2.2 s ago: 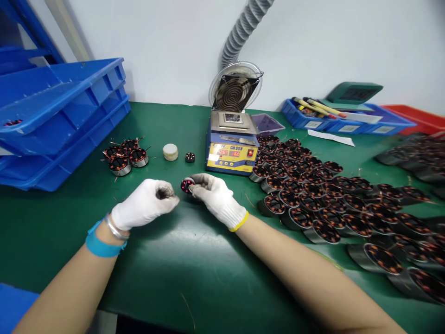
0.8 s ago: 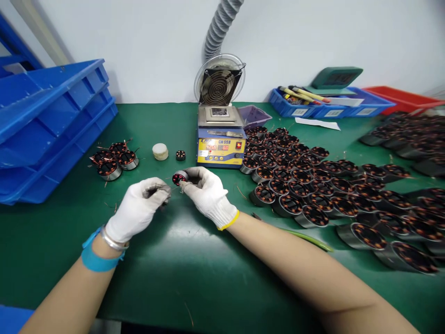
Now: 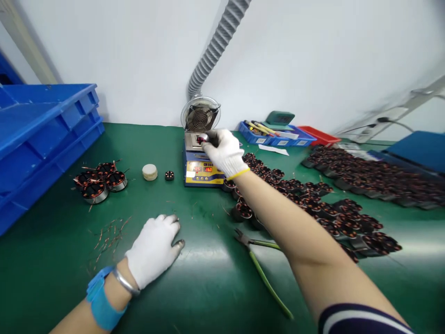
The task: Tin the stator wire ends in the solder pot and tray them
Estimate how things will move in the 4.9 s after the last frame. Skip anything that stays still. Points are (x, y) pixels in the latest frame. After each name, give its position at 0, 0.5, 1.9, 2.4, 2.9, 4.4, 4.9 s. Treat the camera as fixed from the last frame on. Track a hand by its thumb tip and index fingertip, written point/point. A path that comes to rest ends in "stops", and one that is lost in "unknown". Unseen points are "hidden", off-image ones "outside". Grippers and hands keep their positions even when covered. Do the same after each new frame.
small stator with red windings: (202, 139) (206, 128) (207, 124) (157, 189) (175, 174) (204, 136) (169, 201)
left hand: (181, 240)/(179, 232) (182, 243)/(181, 229) (181, 240)/(182, 225) (158, 195)/(155, 187) (169, 203)/(168, 198) (180, 214)/(181, 206) (164, 200)/(167, 202)
right hand: (203, 144)/(205, 136) (205, 134)/(205, 127) (204, 128)/(205, 124) (156, 190)/(156, 177) (176, 174)/(173, 166) (205, 137)/(205, 138) (167, 201)/(171, 198)

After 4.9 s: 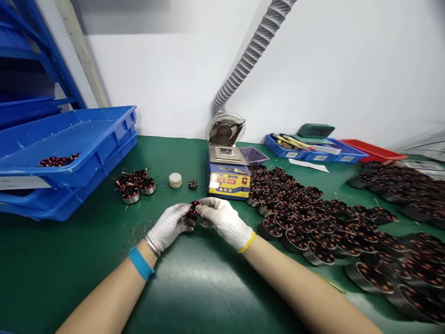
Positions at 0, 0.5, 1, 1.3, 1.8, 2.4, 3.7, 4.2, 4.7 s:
small stator with red windings: (195, 209) (189, 212) (23, 119) hidden hidden hidden hidden hidden hidden
small stator with copper windings: (193, 185) (193, 185) (193, 185) (193, 185) (193, 185) (179, 208) (185, 213) stops
left hand: (192, 207)/(193, 209) (192, 208)/(193, 212) (37, 121)/(32, 125) (35, 138)/(27, 145) (187, 175)/(185, 159) (188, 198)/(190, 199) (192, 203)/(187, 203) (188, 204)/(190, 204) (186, 203)/(190, 208)
right hand: (193, 208)/(197, 206) (198, 202)/(198, 212) (190, 216)/(187, 214) (190, 215)/(186, 212) (189, 225)/(186, 218) (191, 218)/(196, 192) (197, 214)/(194, 212) stops

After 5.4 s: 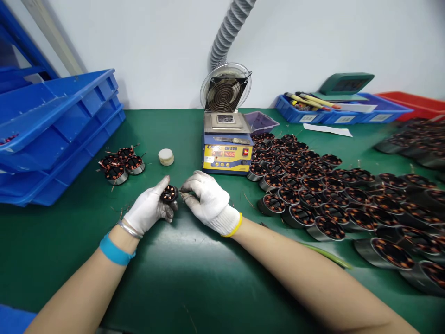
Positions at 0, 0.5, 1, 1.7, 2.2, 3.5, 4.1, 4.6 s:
small stator with copper windings: (169, 194) (173, 192) (172, 191) (172, 194) (173, 194) (174, 192) (179, 190) (181, 185)
left hand: (171, 177)/(176, 195) (180, 196)/(178, 185) (179, 198)/(176, 188) (178, 199)/(175, 187) (178, 201)/(175, 187) (176, 195)/(175, 187) (178, 195)/(176, 178) (179, 189)/(169, 191)
right hand: (184, 192)/(182, 194) (185, 191)/(184, 192) (184, 192)/(183, 194) (185, 193)/(184, 194) (185, 193)/(184, 195) (185, 187)/(183, 186) (181, 195)/(177, 182) (181, 192)/(182, 178)

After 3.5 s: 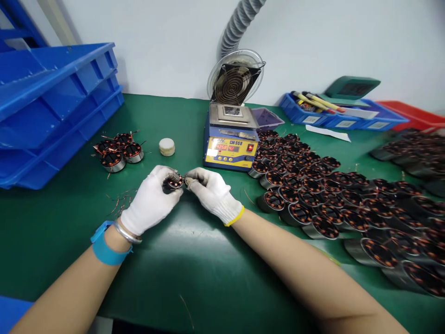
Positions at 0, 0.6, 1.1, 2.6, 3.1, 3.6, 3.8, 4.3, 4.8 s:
small stator with copper windings: (175, 183) (180, 181) (183, 177) (186, 173) (188, 171) (189, 170) (209, 143) (250, 92) (246, 98)
left hand: (178, 186)/(177, 178) (180, 186)/(178, 168) (182, 180)/(171, 182) (186, 186)/(181, 194) (180, 184)/(177, 192) (177, 182)/(174, 190) (191, 195)/(187, 191) (195, 221)/(197, 202) (196, 221)/(198, 202)
right hand: (187, 179)/(184, 178) (183, 186)/(179, 172) (184, 183)/(184, 169) (187, 179)/(188, 167) (186, 177)/(190, 168) (188, 176)/(192, 166) (209, 148)/(211, 138) (247, 98)/(249, 93) (243, 102)/(246, 98)

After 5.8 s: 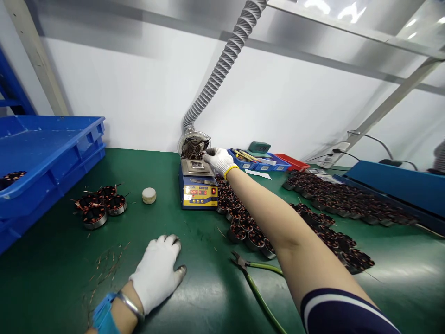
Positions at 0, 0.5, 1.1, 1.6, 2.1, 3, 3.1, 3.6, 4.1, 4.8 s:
small stator with copper windings: (205, 153) (158, 207) (163, 213) (195, 176) (203, 160) (208, 160) (207, 160) (207, 159) (194, 175) outside
left hand: (182, 266)/(181, 245) (162, 218)/(155, 206) (159, 218)/(160, 210) (175, 232)/(172, 220) (176, 236)/(176, 224) (176, 235)/(176, 225) (176, 235)/(176, 225) (176, 235)/(176, 225) (175, 224)/(172, 216) outside
right hand: (203, 158)/(204, 154) (157, 209)/(158, 192) (166, 215)/(159, 210) (194, 184)/(191, 172) (206, 160)/(206, 160) (206, 162)/(209, 160) (205, 162)/(208, 160) (203, 163)/(204, 163) (194, 175)/(192, 177) unknown

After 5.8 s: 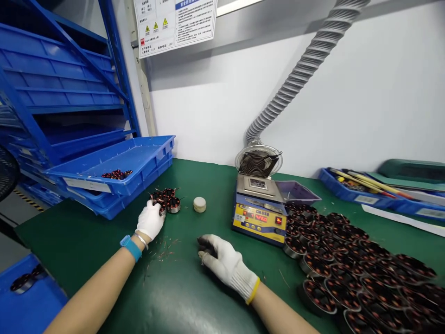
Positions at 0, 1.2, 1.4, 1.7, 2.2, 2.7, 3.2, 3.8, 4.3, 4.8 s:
large steel stator with wire leads: (159, 207) (213, 272) (214, 275) (208, 279) (196, 248) (208, 278) (215, 266) (186, 288) (200, 263) (204, 267)
left hand: (165, 215)/(161, 213) (198, 283)/(212, 280) (197, 286)/(213, 283) (198, 282)/(210, 269) (181, 229)/(203, 250) (217, 325)/(223, 262) (187, 251)/(198, 231) (190, 253)/(212, 304) (201, 271)/(200, 237) (197, 256)/(197, 235)
right hand: (202, 255)/(199, 242) (220, 254)/(214, 248) (218, 253)/(216, 255) (217, 254)/(221, 259) (211, 256)/(218, 262) (215, 254)/(223, 265) (213, 253)/(220, 265) (237, 235)/(240, 250) (199, 263)/(195, 249) (202, 263)/(200, 235)

